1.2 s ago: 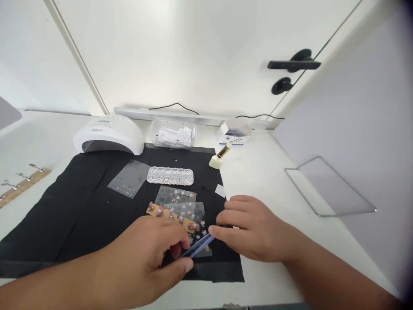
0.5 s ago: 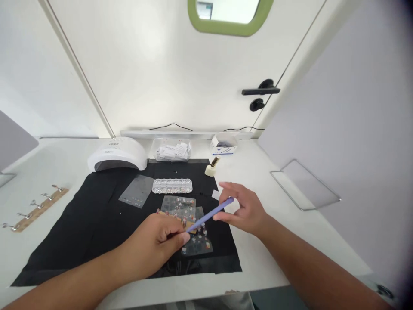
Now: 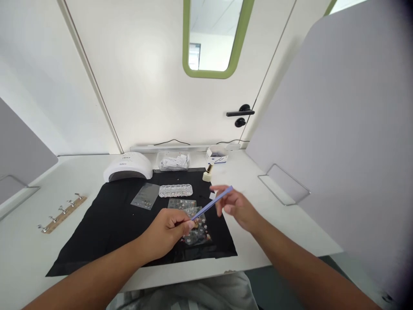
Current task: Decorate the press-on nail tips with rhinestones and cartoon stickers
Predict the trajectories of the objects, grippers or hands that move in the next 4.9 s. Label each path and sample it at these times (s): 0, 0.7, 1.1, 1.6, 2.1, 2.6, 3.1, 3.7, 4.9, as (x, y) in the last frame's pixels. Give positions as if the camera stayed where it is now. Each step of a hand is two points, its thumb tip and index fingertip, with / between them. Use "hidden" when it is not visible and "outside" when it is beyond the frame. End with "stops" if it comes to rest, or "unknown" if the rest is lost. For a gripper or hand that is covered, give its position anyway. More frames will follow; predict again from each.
purple tweezers: (210, 205) (255, 249) (241, 237) (230, 214) (221, 205) stops
wooden holder strip with decorated nail tips: (187, 221) (187, 221) (187, 221) (183, 220) (182, 214) stops
left hand: (195, 220)/(187, 237) (175, 200)/(175, 205) (177, 204)/(177, 210) (182, 224)/(188, 209) (173, 215)/(180, 208) (173, 213)/(178, 208) (174, 215)/(177, 210) (175, 216)/(179, 209) (174, 213)/(178, 207)
right hand: (221, 207)/(212, 186) (230, 242)/(225, 236) (217, 236)/(217, 235) (212, 226)/(210, 224) (206, 217)/(203, 216) (202, 215)/(203, 214) (206, 217)/(205, 215) stops

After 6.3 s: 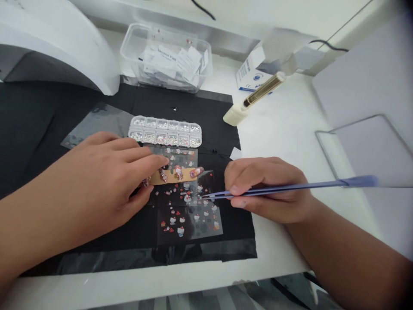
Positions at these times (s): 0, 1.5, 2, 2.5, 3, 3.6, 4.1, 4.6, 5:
purple tweezers: (287, 188) (294, 172) stops
wooden holder strip with decorated nail tips: (167, 176) (170, 183) stops
left hand: (153, 181)/(165, 169) (177, 209)/(200, 186) stops
right hand: (230, 202)/(237, 201) (237, 184)/(245, 183) stops

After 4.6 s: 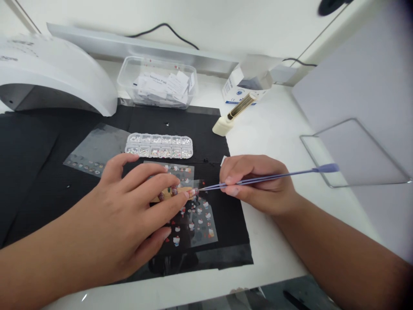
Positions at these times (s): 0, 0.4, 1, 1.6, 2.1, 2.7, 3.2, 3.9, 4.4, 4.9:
purple tweezers: (268, 178) (268, 178) (268, 178) (268, 178) (268, 178) (269, 178) (270, 174) (253, 177) stops
right hand: (224, 191)/(230, 190) (224, 191)/(230, 190) (224, 191)/(229, 190) (223, 190)/(230, 191) (225, 189)/(230, 190) (225, 189)/(230, 190) (228, 186)/(234, 186) (214, 184)/(218, 185) stops

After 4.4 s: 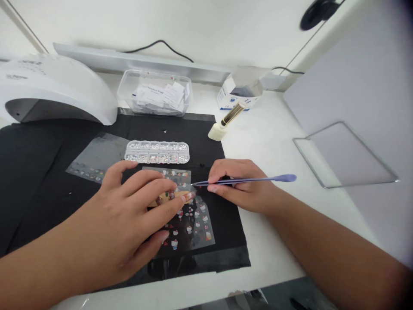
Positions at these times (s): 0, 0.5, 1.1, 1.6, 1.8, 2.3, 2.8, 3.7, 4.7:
purple tweezers: (245, 180) (245, 180) (244, 180) (246, 177) (250, 173) stops
right hand: (208, 186)/(212, 189) (208, 186)/(212, 188) (208, 186)/(212, 188) (210, 184)/(214, 185) (215, 183)/(218, 183) (218, 189)/(222, 188) stops

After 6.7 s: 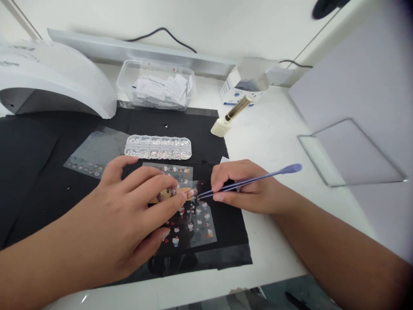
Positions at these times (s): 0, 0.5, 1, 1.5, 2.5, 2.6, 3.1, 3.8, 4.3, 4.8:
purple tweezers: (249, 181) (249, 181) (254, 175) (260, 169) (258, 172) (258, 172) (258, 172) (263, 170) (266, 169) (270, 166)
left hand: (168, 224)/(187, 199) (167, 221)/(187, 199) (167, 223)/(188, 199) (168, 223)/(189, 199) (168, 223)/(189, 198) (169, 222)/(189, 198) (169, 223)/(188, 198) (166, 221)/(184, 199) (148, 222)/(132, 240) (119, 218)/(59, 273)
right hand: (213, 197)/(217, 198) (213, 197)/(217, 198) (219, 192)/(225, 192) (225, 182)/(230, 180) (220, 185)/(227, 185) (220, 185)/(226, 185) (221, 185)/(226, 184) (226, 180)/(232, 177) (228, 178)/(234, 179) (229, 174)/(235, 173)

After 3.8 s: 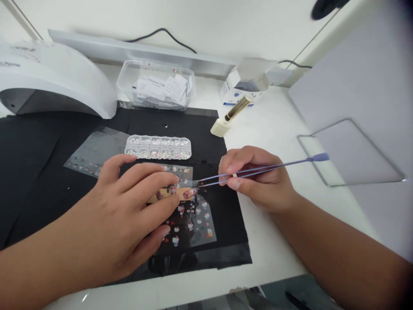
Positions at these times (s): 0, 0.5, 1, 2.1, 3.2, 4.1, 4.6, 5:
purple tweezers: (262, 170) (266, 168) (269, 166) (276, 159) (246, 162) (246, 161) (319, 122) (218, 135)
left hand: (166, 221)/(184, 199) (148, 221)/(133, 239) (119, 217)/(60, 271) (116, 159)/(75, 186) (77, 176)/(88, 175) (75, 172)/(88, 168) (83, 176)/(95, 175) (87, 176)/(99, 175)
right hand: (226, 180)/(231, 177) (227, 177)/(234, 179) (229, 173)/(235, 173) (232, 159)/(236, 159) (218, 153)/(217, 151) (219, 154)/(219, 149) (243, 99)/(244, 78) (191, 127)/(190, 126)

